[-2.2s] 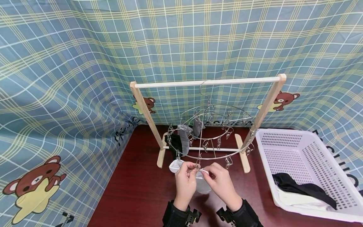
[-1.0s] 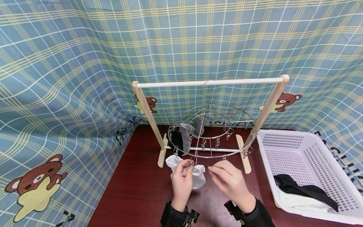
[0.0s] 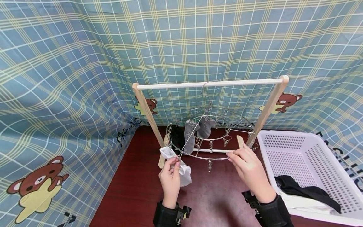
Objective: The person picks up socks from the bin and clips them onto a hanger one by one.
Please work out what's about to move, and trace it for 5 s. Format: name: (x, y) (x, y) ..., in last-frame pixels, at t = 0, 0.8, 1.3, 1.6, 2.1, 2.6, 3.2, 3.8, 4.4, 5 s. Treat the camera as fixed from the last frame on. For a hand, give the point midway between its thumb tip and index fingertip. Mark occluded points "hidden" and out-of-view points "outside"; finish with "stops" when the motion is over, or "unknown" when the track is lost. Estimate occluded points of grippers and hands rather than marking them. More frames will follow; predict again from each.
white sock: (185, 175) (174, 158) stops
black sock: (298, 189) (298, 189) (298, 189) (298, 189) (298, 189) (298, 189) (298, 189) (298, 189) (298, 189) (287, 186)
left hand: (178, 161) (191, 163) stops
right hand: (229, 158) (215, 161) (211, 161) (210, 161) (212, 161) (222, 159) (262, 159) (278, 161) (279, 164) unknown

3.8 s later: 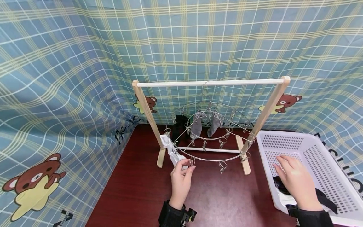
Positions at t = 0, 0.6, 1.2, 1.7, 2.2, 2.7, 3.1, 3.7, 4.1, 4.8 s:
black sock: (281, 185) (281, 185) (281, 186) (282, 187) (287, 181) (301, 173) (287, 164) (255, 174) (224, 180) (201, 183)

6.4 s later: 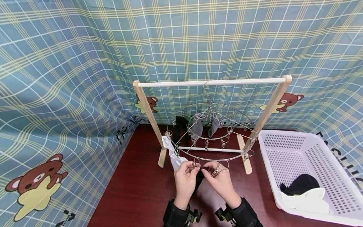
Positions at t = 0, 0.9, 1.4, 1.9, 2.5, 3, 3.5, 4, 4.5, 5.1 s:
black sock: (199, 178) (194, 170) (189, 170) (185, 169) (185, 169) (185, 170) (174, 161) stops
left hand: (198, 167) (189, 163) (184, 161) (180, 160) (180, 159) (178, 161) (194, 163) stops
right hand: (204, 170) (220, 167) (229, 165) (229, 161) (228, 163) (225, 163) (219, 163) (215, 163) (216, 163) (258, 156)

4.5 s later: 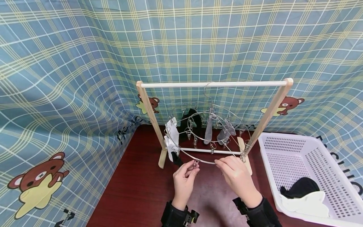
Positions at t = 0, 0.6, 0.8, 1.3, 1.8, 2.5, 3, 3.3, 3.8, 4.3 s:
black sock: (302, 188) (302, 188) (302, 188) (302, 188) (302, 188) (308, 183) (303, 184) (299, 185) (285, 169) (276, 165)
right hand: (218, 164) (259, 158) (278, 160) (287, 160) (278, 176) (280, 189) unknown

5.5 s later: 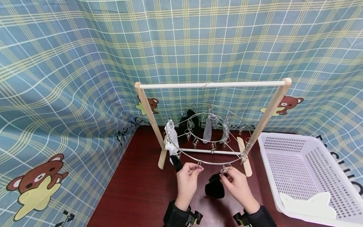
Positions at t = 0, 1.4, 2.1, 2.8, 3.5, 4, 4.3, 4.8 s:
black sock: (215, 187) (205, 183) (198, 181) (184, 176) (184, 175) (178, 165) stops
left hand: (200, 169) (202, 170) (197, 167) (180, 160) (181, 163) (202, 169) stops
right hand: (222, 175) (205, 174) (229, 166) (233, 164) (230, 169) (225, 169) stops

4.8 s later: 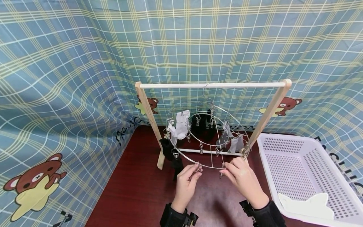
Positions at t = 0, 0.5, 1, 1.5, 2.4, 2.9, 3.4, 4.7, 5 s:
white sock: (305, 205) (305, 205) (305, 205) (305, 205) (305, 205) (289, 197) (276, 191) (250, 159) (235, 166)
right hand: (224, 169) (233, 166) (268, 168) (278, 171) (282, 195) unknown

